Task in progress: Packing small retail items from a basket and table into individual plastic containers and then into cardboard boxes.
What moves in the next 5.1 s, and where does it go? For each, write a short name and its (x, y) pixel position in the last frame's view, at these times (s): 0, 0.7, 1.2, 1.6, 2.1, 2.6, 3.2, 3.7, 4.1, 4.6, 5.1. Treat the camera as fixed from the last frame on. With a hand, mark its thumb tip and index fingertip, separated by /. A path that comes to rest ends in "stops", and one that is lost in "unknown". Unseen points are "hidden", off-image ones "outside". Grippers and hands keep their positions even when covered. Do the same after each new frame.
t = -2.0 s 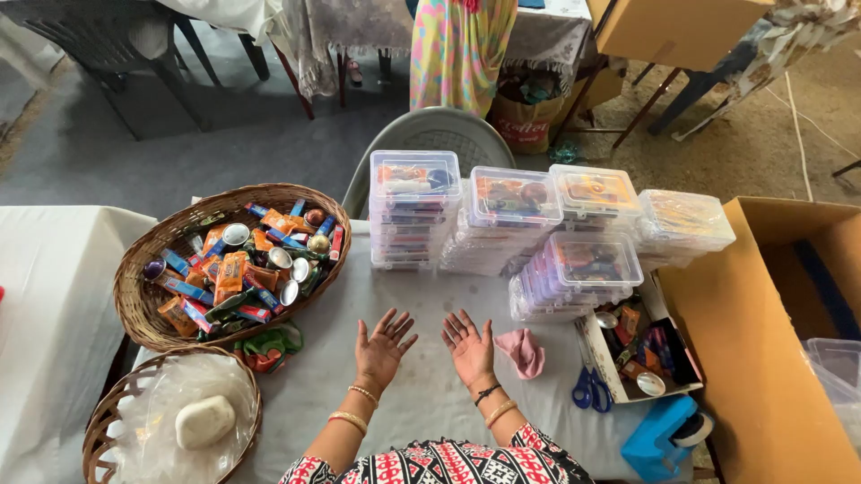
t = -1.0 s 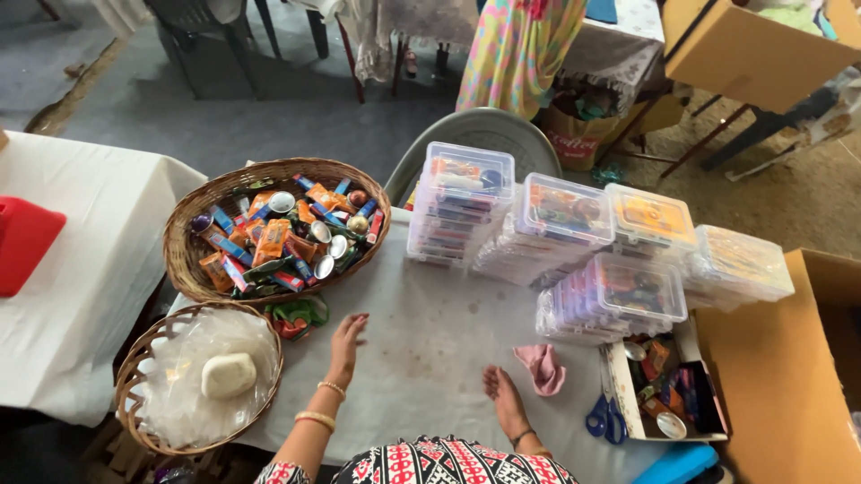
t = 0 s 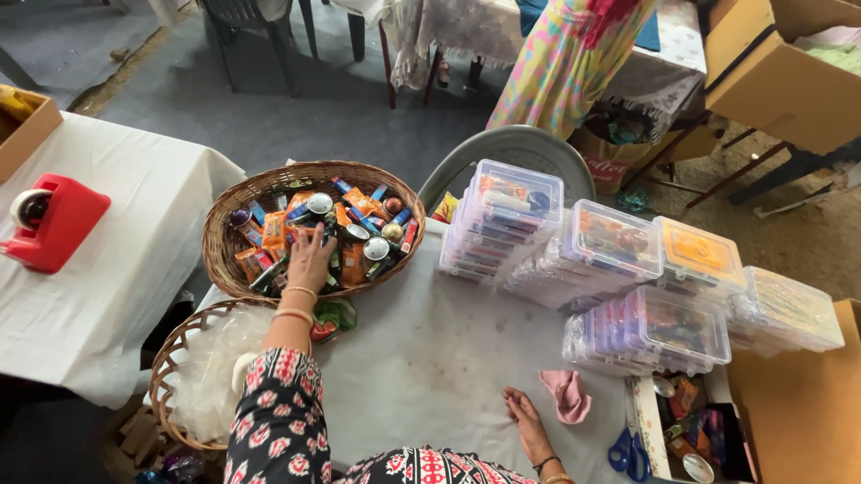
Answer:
pink cloth: (566, 395) (566, 395) (566, 395) (566, 395) (566, 395) (563, 381) (527, 424) (509, 386) (474, 353) (514, 387) (525, 414)
blue and red toothpaste box: hidden hidden hidden hidden hidden hidden (309, 233) (386, 286) (435, 331) (493, 385) (462, 375)
white stone block: (245, 372) (245, 372) (245, 372) (245, 372) (262, 361) (263, 376) stops
red Colgate toothpaste box: (266, 276) (306, 276) (314, 273) (324, 288) stops
left hand: (321, 254)/(333, 240) (332, 294)/(332, 287) (362, 273)/(353, 255) (334, 356)/(338, 349) (279, 379)/(253, 340) (278, 323)/(264, 313) (324, 260)/(322, 246) (383, 283)/(376, 253) (472, 360)/(471, 332) (487, 383)/(479, 380) (449, 372)/(451, 365)
right hand: (512, 398)/(505, 388) (510, 395)/(505, 384) (508, 394)/(503, 383) (505, 393)/(501, 382) (495, 394)/(496, 380) (546, 398)/(557, 380) (524, 434)/(535, 416) (516, 389)/(517, 380) (478, 354)/(482, 325) (514, 383)/(519, 362) (525, 409)/(530, 396)

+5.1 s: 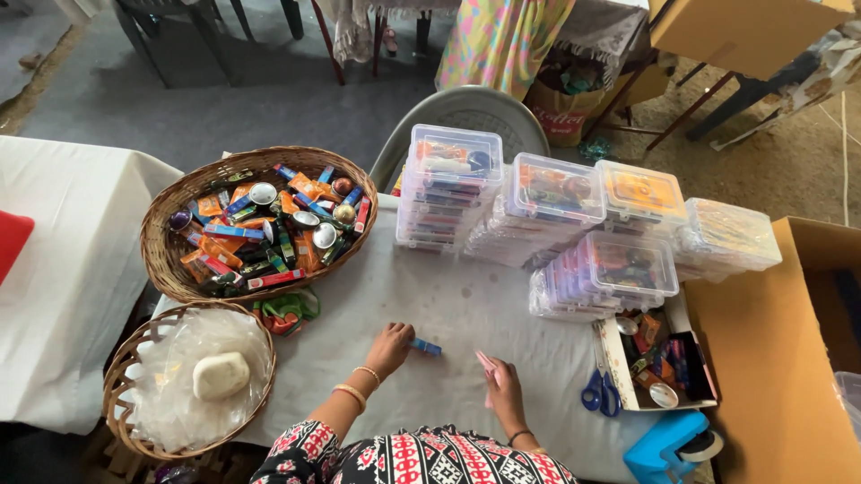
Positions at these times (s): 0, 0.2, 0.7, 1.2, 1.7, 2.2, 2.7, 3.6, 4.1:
pink cloth: (488, 374) (494, 388) (495, 393) (476, 373) (425, 380) (473, 359) (486, 397) (410, 370) (472, 387)
small round foil-lidded cup: (324, 237) (324, 237) (305, 225) (376, 328) (404, 385) (451, 350) (466, 349) stops
orange packet: hidden hidden (302, 250) (302, 250) (302, 250) (302, 250) (296, 251) (399, 328) (456, 371)
left hand: (410, 346)/(411, 338) (389, 332)/(391, 321) (328, 255)/(337, 235) (381, 334)/(383, 323) (423, 402)/(419, 375) (359, 333)/(358, 322) (322, 263)/(316, 251) (402, 371)/(404, 358) (321, 315)/(322, 302)
right hand: (488, 369)/(492, 356) (492, 395)/(495, 371) (489, 397)/(496, 371) (480, 366)/(478, 357) (412, 377)/(409, 376) (461, 357)/(466, 350) (486, 389)/(484, 385) (409, 356)/(408, 338) (468, 380)/(478, 365)

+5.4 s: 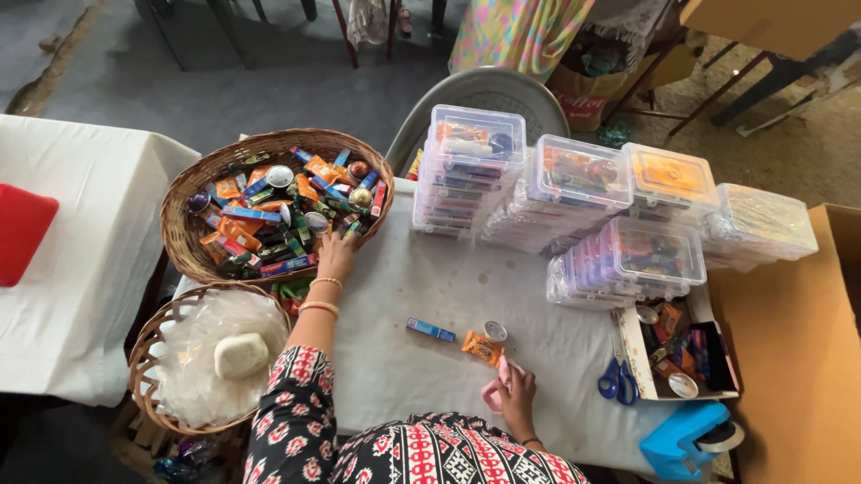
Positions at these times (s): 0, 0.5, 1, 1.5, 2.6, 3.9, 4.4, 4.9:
pink cloth: (496, 387) (506, 385) (445, 376) (489, 367) (508, 338) (507, 348) (494, 347) (494, 347)
orange packet: (482, 348) (482, 348) (482, 348) (482, 348) (469, 325) (459, 324) stops
small dark green bottle: (352, 234) (368, 243) (436, 364) (454, 334) (436, 289) stops
left hand: (351, 248)/(356, 233) (358, 259)/(354, 247) (434, 361)/(432, 357) (438, 323)/(438, 321) (440, 331)/(432, 299) (222, 333)/(220, 330) (219, 334)/(218, 332) (202, 332)/(206, 334)
right hand: (497, 379)/(509, 359) (508, 379)/(513, 362) (442, 382)/(445, 359) (492, 369)/(484, 365) (482, 332)/(497, 298) (514, 372)/(523, 351) (461, 321)/(470, 302) (355, 337)/(347, 328)

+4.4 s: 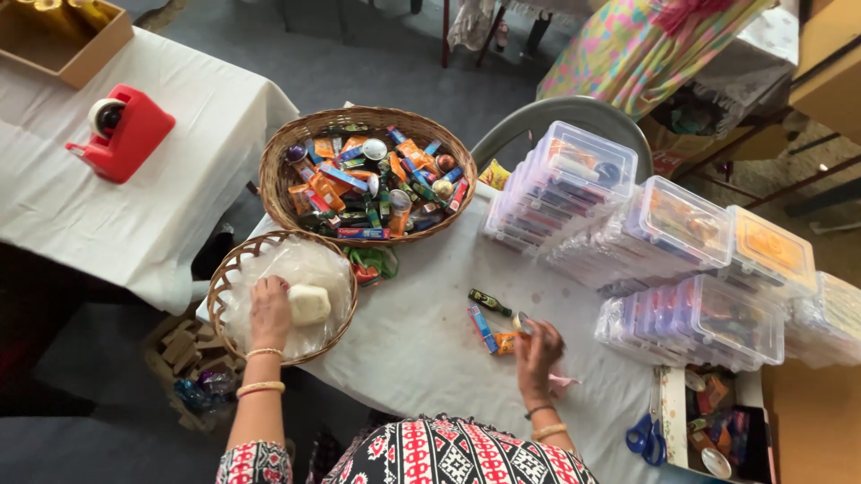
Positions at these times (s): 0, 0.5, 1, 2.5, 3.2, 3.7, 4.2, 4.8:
white stone block: (308, 304) (308, 304) (308, 304) (311, 322) (304, 325) (303, 285) (308, 278) (326, 294)
clear plastic bag: hidden (295, 271) (298, 273) (292, 266) (297, 267) (284, 291) (304, 324) (422, 325)
left hand: (284, 286)/(283, 284) (271, 280)/(274, 282) (276, 271)/(276, 271) (294, 293)/(292, 270) (293, 305)/(309, 281) (292, 313)/(307, 296) (291, 316)/(300, 305) (396, 317)/(404, 312)
right hand: (515, 338)/(529, 321) (417, 325)/(412, 314) (406, 321)/(403, 307) (323, 326)/(318, 303) (298, 352)/(304, 302) (297, 312)/(301, 266) (309, 308)/(296, 262) (535, 395)/(550, 371)

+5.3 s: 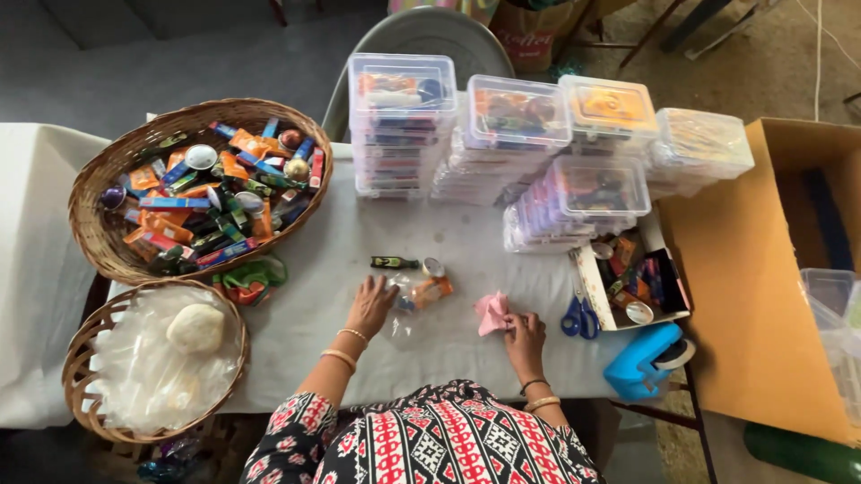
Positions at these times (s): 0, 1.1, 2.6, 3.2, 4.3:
clear plastic bag: (408, 309) (448, 304) (471, 290) (453, 314) (432, 296)
left hand: (387, 301)/(396, 288) (432, 320)/(424, 288) (454, 287)/(446, 255) (437, 292)/(428, 258) (398, 285)/(394, 286)
right hand: (508, 333)/(507, 318) (454, 336)/(452, 329) (532, 277)/(521, 265) (475, 293)/(475, 296) (466, 284)/(474, 283)

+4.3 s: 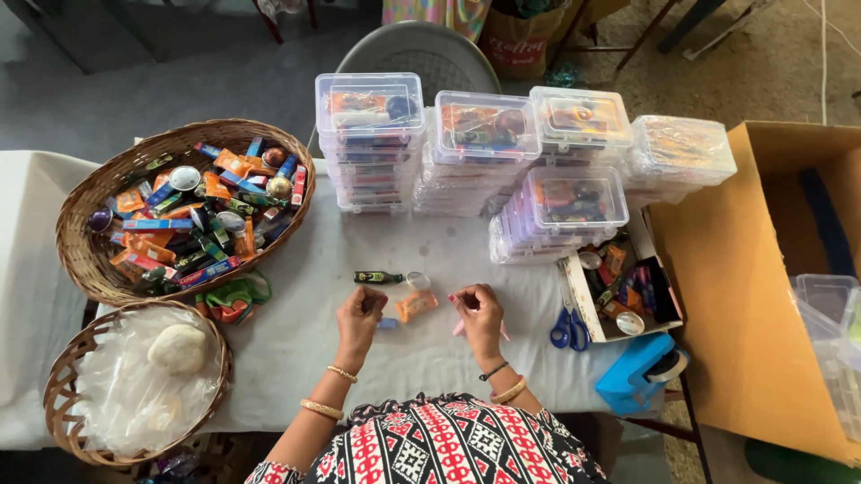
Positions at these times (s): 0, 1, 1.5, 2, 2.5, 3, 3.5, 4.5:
blue and red toothpaste box: (386, 324) (386, 324) (386, 324) (370, 320) (409, 316) (400, 317) (371, 319) (363, 318)
clear plastic bag: (418, 309) (397, 335) (374, 332) (368, 331) (378, 305) (373, 303) (369, 303) (363, 308)
left hand: (384, 298)/(380, 300) (397, 357)/(381, 304) (362, 370)/(360, 315) (348, 363)/(343, 309) (365, 338)/(374, 286) (364, 340)/(357, 287) (366, 339)/(357, 288) (329, 423)/(318, 430)
right hand: (452, 296)/(460, 296) (420, 323)/(403, 332) (424, 306)/(411, 315) (400, 330)/(396, 315) (432, 328)/(432, 310) (426, 324)/(423, 307) (402, 330)/(401, 314) (393, 283)/(385, 266)

